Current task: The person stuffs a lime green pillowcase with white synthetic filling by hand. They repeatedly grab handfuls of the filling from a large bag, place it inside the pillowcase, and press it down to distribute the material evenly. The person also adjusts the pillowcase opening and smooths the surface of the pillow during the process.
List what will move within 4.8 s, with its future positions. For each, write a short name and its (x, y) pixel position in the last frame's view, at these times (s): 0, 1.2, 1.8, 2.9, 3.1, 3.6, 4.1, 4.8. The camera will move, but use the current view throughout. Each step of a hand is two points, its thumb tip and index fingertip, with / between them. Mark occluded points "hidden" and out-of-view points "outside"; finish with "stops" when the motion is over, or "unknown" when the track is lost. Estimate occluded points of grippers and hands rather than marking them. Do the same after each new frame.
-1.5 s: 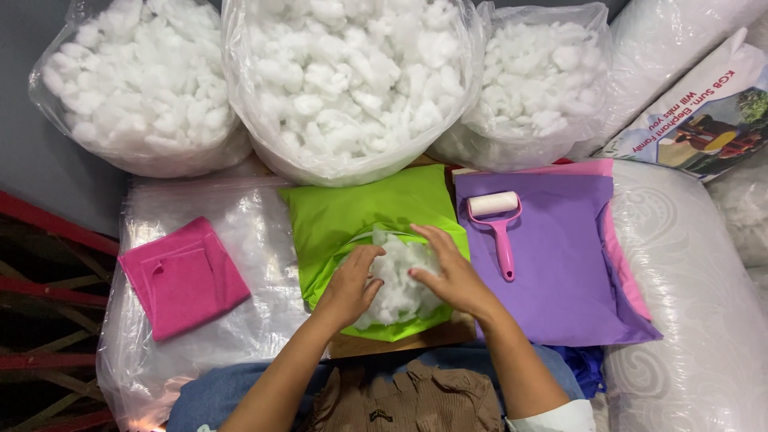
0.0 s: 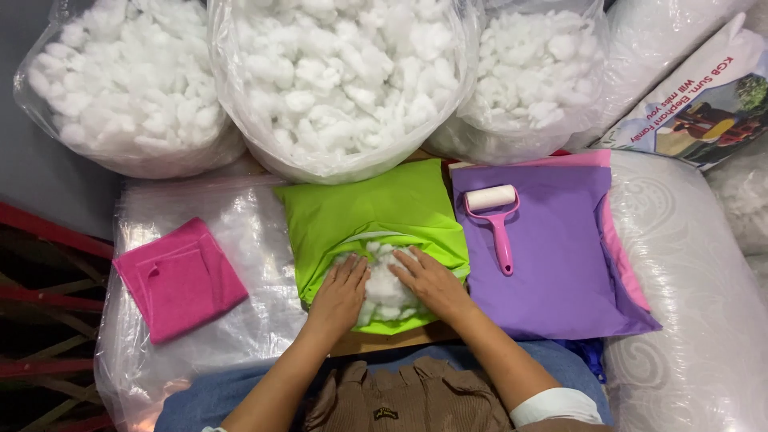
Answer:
left hand: (363, 296)/(368, 272) (399, 289)/(393, 257) (359, 267)/(363, 260) (382, 313)/(372, 260) (394, 304)/(380, 256) (401, 324)/(384, 266) (372, 301)/(381, 272) (394, 319)/(386, 269)
right hand: (407, 278)/(394, 268) (406, 288)/(403, 254) (436, 261)/(432, 243) (407, 303)/(383, 263) (396, 306)/(390, 252) (402, 314)/(390, 265) (411, 311)/(389, 266) (416, 304)/(393, 265)

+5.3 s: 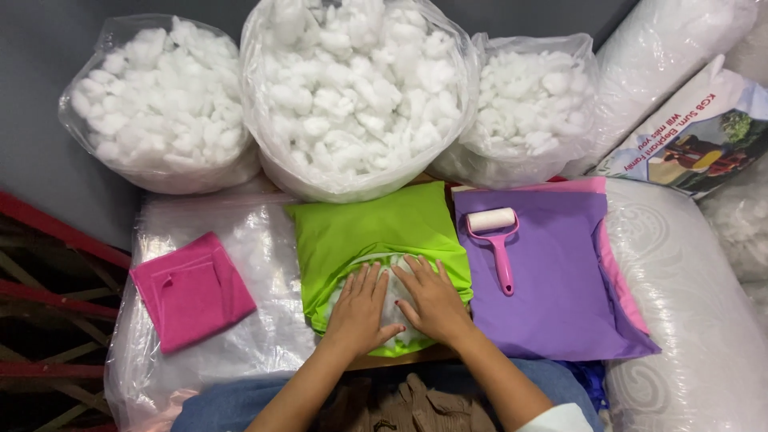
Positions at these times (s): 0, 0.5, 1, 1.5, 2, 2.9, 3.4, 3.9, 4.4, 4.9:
handful of white filling: hidden hidden (367, 87) (394, 288) (381, 288) hidden hidden hidden hidden hidden
left hand: (404, 330)/(386, 275) (346, 120)/(345, 75) (347, 97)/(354, 88) (378, 305)/(379, 293) (366, 296)/(368, 300) (414, 328)/(400, 283) (375, 341)/(392, 281) (378, 334)/(377, 285) (394, 331)/(387, 282) (405, 324)/(389, 263)
right hand: (399, 304)/(393, 267) (360, 119)/(359, 72) (379, 77)/(373, 68) (404, 301)/(394, 276) (394, 292)/(391, 291) (440, 279)/(442, 258) (414, 320)/(410, 305) (410, 316)/(394, 276) (393, 310)/(387, 274) (407, 297)/(396, 248)

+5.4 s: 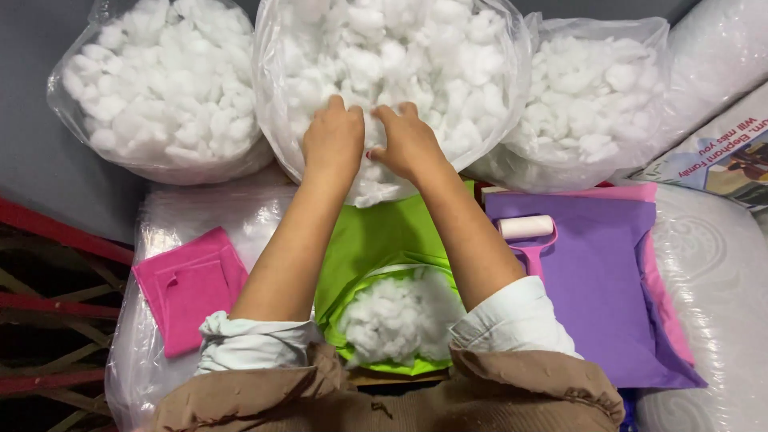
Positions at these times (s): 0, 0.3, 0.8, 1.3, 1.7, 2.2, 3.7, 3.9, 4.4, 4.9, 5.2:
handful of white filling: (370, 126) (388, 106) (441, 260) (417, 312) (405, 298) (414, 309) hidden hidden hidden hidden hidden
left hand: (349, 129)/(350, 123) (370, 105)/(362, 106) (429, 260)/(425, 248) (390, 335)/(393, 316) (387, 298)/(395, 288) (399, 327)/(396, 328) (410, 341)/(407, 300) (421, 346)/(436, 317) (389, 347)/(395, 342) (403, 354)/(403, 298) (406, 357)/(404, 297)
right hand: (370, 153)/(374, 115) (407, 106)/(402, 93) (466, 257)/(462, 224) (446, 324)/(438, 301) (427, 317)/(417, 311) (440, 319)/(432, 300) (455, 331)/(442, 291) (448, 307)/(434, 275) (475, 320)/(467, 311) (420, 352)/(408, 292) (423, 349)/(412, 292)

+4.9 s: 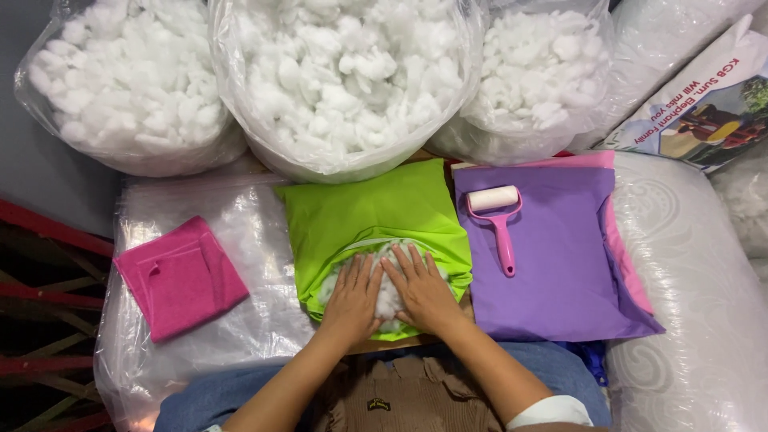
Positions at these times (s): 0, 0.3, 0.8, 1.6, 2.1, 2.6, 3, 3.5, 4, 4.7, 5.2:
lime green pillowcase: (376, 246) (375, 246) (376, 243) (375, 249) (386, 242) (407, 227) (412, 232) (407, 264) (377, 247) (377, 254) (374, 245)
left hand: (383, 320)/(381, 267) (386, 321)/(381, 266) (383, 301)/(377, 263) (312, 296)/(312, 295) (312, 259)/(314, 257) (314, 229)/(318, 226) (314, 224)/(305, 221) (262, 232)/(277, 219) (288, 321)/(308, 302) (328, 308)/(344, 298) (351, 307)/(343, 283)
right hand: (399, 316)/(383, 260) (402, 313)/(388, 260) (395, 295)/(386, 258) (460, 279)/(459, 265) (477, 233)/(481, 234) (502, 210)/(517, 191) (524, 210)/(523, 189) (553, 209)/(540, 181) (502, 279)/(481, 281) (396, 307)/(374, 270) (423, 289)/(396, 249)

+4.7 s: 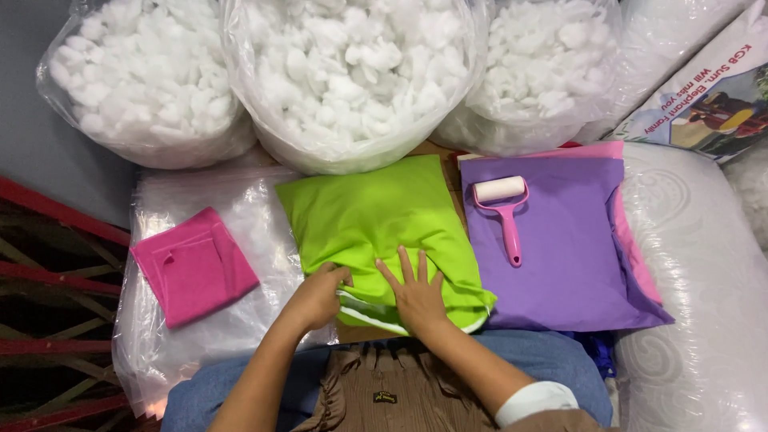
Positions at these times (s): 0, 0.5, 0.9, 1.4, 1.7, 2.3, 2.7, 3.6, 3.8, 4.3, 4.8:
lime green pillowcase: (382, 245) (378, 236) (374, 237) (372, 225) stops
handful of white filling: hidden hidden hidden hidden hidden hidden hidden hidden hidden (351, 85) (368, 77)
left hand: (334, 298)/(350, 288) (357, 296)/(349, 273) (347, 285)/(360, 279) (311, 246)/(321, 239) (328, 255)/(333, 233) (371, 247)/(368, 219) (369, 247)/(367, 219) (373, 135)/(362, 73) (350, 35)/outside (347, 113)/(337, 95) (336, 116)/(337, 102)
right hand: (401, 297)/(379, 261) (427, 279)/(401, 240) (473, 259)/(445, 241) (436, 207)/(437, 209) (435, 221)/(423, 217) (382, 242)/(387, 215) (382, 236)/(390, 217) (391, 111)/(402, 66) (364, 27)/outside (364, 104)/(362, 85) (410, 105)/(396, 56)

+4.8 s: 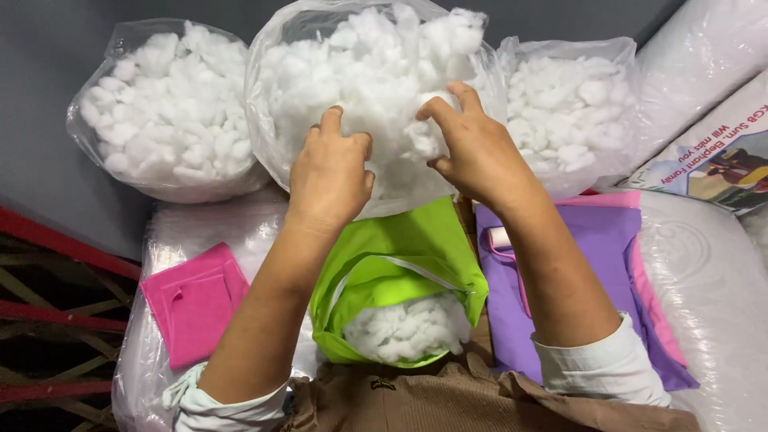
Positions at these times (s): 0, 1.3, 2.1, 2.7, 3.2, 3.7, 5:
handful of white filling: (396, 138) (404, 316) (409, 306) (404, 299) (403, 290) (404, 317) (415, 321)
left hand: (361, 173)/(362, 159) (391, 332)/(380, 332) (383, 310)/(386, 300) (385, 301)/(377, 296) (371, 294)/(366, 282) (380, 320)/(385, 313) (392, 353)/(399, 298)
right hand: (437, 166)/(426, 120) (428, 317)/(424, 295) (437, 309)/(432, 278) (421, 317)/(422, 280) (429, 310)/(428, 277) (425, 313)/(421, 303) (441, 338)/(428, 292)

